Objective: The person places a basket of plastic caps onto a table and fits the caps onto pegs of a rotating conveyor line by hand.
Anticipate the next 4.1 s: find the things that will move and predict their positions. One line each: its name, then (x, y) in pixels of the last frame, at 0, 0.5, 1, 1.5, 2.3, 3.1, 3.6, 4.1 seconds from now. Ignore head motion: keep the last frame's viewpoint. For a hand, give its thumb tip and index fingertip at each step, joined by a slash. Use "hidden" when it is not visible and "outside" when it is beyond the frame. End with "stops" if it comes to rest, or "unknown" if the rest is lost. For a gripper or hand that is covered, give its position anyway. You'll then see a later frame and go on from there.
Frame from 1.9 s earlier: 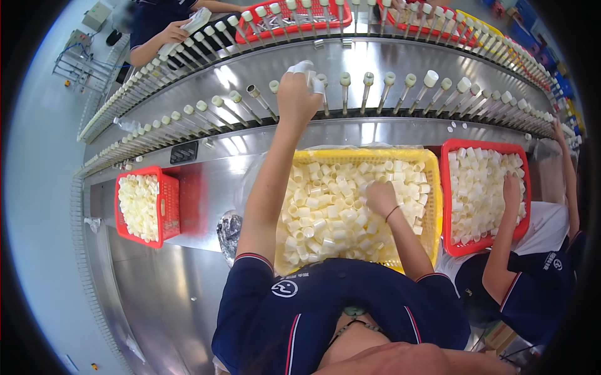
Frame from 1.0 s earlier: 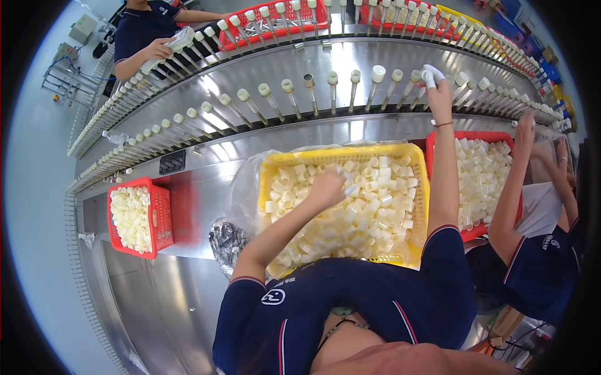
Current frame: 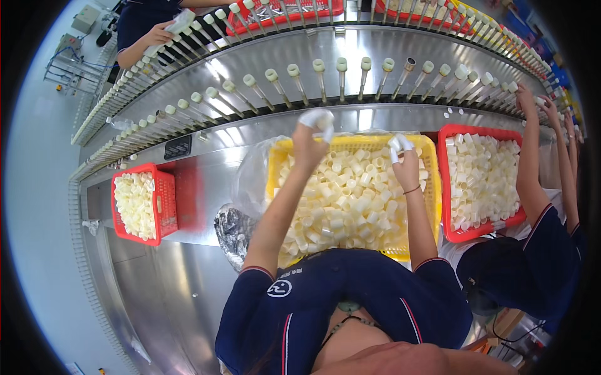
white plastic cap: (322, 123) (294, 94) hidden hidden hidden hidden hidden hidden
white plastic cap: (395, 144) (406, 60) hidden hidden hidden hidden hidden hidden
white plastic cap: hidden hidden hidden (360, 156) (274, 76) hidden hidden hidden
white plastic cap: hidden hidden hidden (389, 159) (388, 63) hidden hidden hidden
white plastic cap: hidden hidden hidden hidden hidden (360, 158) (359, 57) hidden
white plastic cap: hidden hidden hidden hidden hidden hidden (302, 136) (305, 67)
left hand: (330, 127)/(326, 113) (300, 91)/(292, 85) (346, 98)/(347, 89) (347, 169)/(351, 165) (281, 75)/(275, 70) (334, 172)/(336, 170) (310, 138)/(309, 131) (310, 71)/(307, 63)
right hand: (392, 149)/(398, 137) (403, 62)/(410, 59) (379, 160)/(384, 157) (384, 173)/(384, 159) (382, 64)/(385, 56) (355, 164)/(358, 159) (354, 65)/(359, 47) (369, 144)/(373, 134)

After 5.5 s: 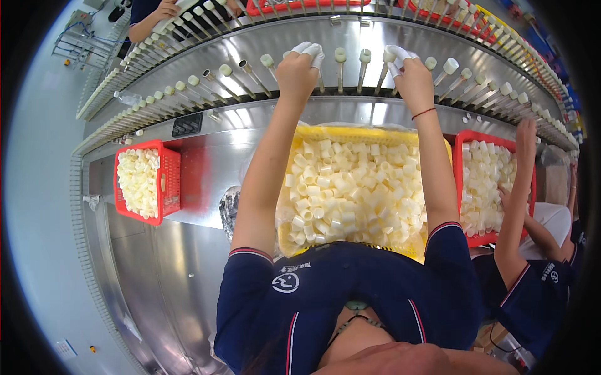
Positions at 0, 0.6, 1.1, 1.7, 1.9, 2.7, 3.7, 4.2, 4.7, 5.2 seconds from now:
white plastic cap: hidden hidden (320, 127) (332, 52) (347, 50) hidden hidden hidden hidden hidden
white plastic cap: hidden hidden (363, 119) (401, 65) hidden hidden hidden hidden hidden hidden
white plastic cap: hidden hidden hidden hidden hidden (345, 153) (372, 51) hidden hidden hidden
left hand: (321, 58)/(317, 49) (345, 163)/(343, 154) (327, 133)/(323, 122) (332, 58)/(330, 49) (348, 69)/(345, 56) (353, 155)/(350, 148) (384, 98)/(377, 81) (358, 171)/(357, 166) (300, 61)/(291, 58) (354, 117)/(358, 102)
right hand: (391, 67)/(392, 55) (354, 154)/(354, 153) (360, 127)/(364, 111) (393, 73)/(393, 56) (397, 59)/(387, 41) (373, 155)/(375, 145) (405, 61)/(408, 58) (383, 175)/(383, 164) (392, 180)/(389, 164) (419, 67)/(418, 57)

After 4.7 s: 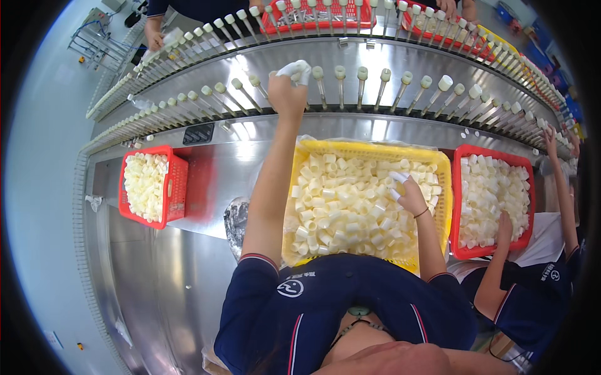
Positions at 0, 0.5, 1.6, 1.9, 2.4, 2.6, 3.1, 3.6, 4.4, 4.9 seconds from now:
white plastic cap: hidden hidden hidden (399, 163) (442, 86) (449, 85) hidden hidden hidden hidden
left hand: (313, 74)/(306, 71) (361, 127)/(365, 114) (362, 174)/(360, 167) (357, 85)/(354, 76) (383, 138)/(385, 123) (377, 172)/(379, 165) (372, 176)/(377, 167) (335, 120)/(333, 110) (363, 74)/(362, 65) (375, 183)/(376, 177)
right hand: (395, 191)/(393, 175) (419, 83)/(418, 74) (411, 165)/(412, 157) (401, 168)/(401, 161) (437, 88)/(441, 82) (440, 102)/(448, 95) (403, 169)/(404, 154) (393, 88)/(397, 82) (402, 160)/(404, 155) (399, 166)/(400, 149)

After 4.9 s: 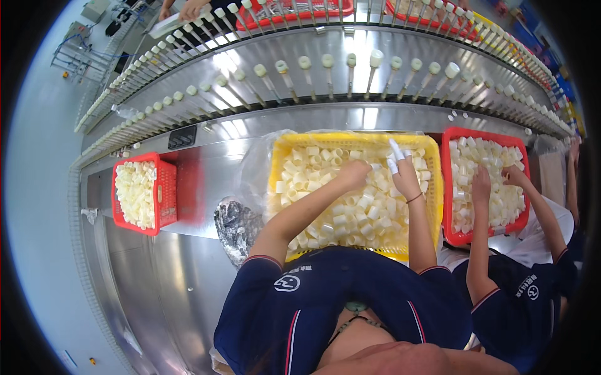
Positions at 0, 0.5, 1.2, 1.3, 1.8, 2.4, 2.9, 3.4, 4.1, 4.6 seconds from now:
white plastic cap: hidden hidden (320, 151) (309, 137) (319, 46) hidden hidden hidden hidden hidden
white plastic cap: hidden hidden hidden hidden (421, 170) (425, 56) hidden hidden hidden hidden
white plastic cap: hidden hidden hidden hidden hidden hidden hidden (345, 160) (320, 57) hidden
left hand: (365, 179)/(366, 172) (356, 180)/(358, 163) (330, 152)/(322, 141) (322, 137)/(314, 127) (327, 54)/(323, 45) (375, 166)/(375, 155) (372, 168)/(373, 157) (347, 168)/(351, 159) (328, 74)/(325, 61) (372, 172)/(374, 166)
right hand: (391, 162)/(392, 142) (363, 67)/(358, 50) (402, 163)/(405, 158) (401, 170)/(405, 165) (413, 167)/(422, 156) (415, 55)/(423, 52) (394, 154)/(404, 145) (378, 94)/(381, 80) (411, 58)/(421, 48) (389, 164)/(394, 158)

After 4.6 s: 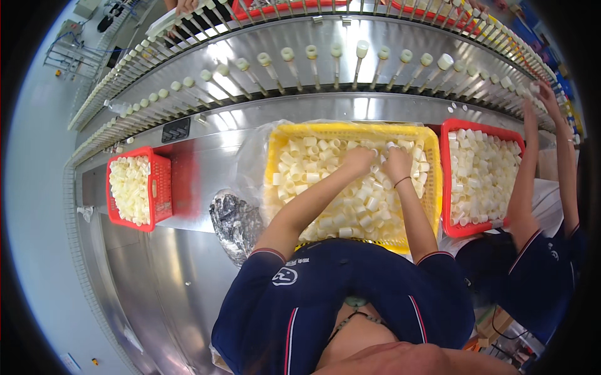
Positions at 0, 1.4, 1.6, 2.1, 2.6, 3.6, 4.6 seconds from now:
white plastic cap: hidden hidden hidden (358, 104) (370, 45) hidden hidden
left hand: (366, 166)/(368, 159) (352, 166)/(346, 159) (351, 174)/(349, 163) (345, 174)/(346, 172) (283, 44)/(275, 34) (327, 177)/(328, 174) (264, 66)/(259, 62)
right hand: (384, 157)/(389, 152) (358, 156)/(359, 154) (356, 157)/(356, 155) (361, 112)/(358, 101) (365, 46)/(367, 29) (353, 154)/(352, 153) (360, 100)/(365, 90)

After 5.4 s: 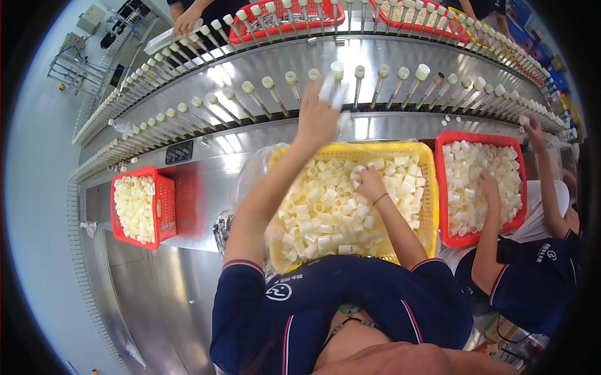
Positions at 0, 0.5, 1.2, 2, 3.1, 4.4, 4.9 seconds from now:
white plastic cap: (358, 175) (369, 113) hidden hidden hidden hidden hidden
left hand: (345, 115)/(343, 89) (341, 208)/(339, 204) (317, 137)/(315, 130) (352, 206)/(348, 198) (309, 91)/(302, 83) (348, 207)/(350, 206) (342, 207)/(344, 206)
right hand: (358, 181)/(359, 174) (366, 120)/(369, 108) (356, 174)/(354, 168) (363, 114)/(364, 106) (376, 182)/(378, 178) (357, 136)/(359, 130) (354, 114)/(352, 101)

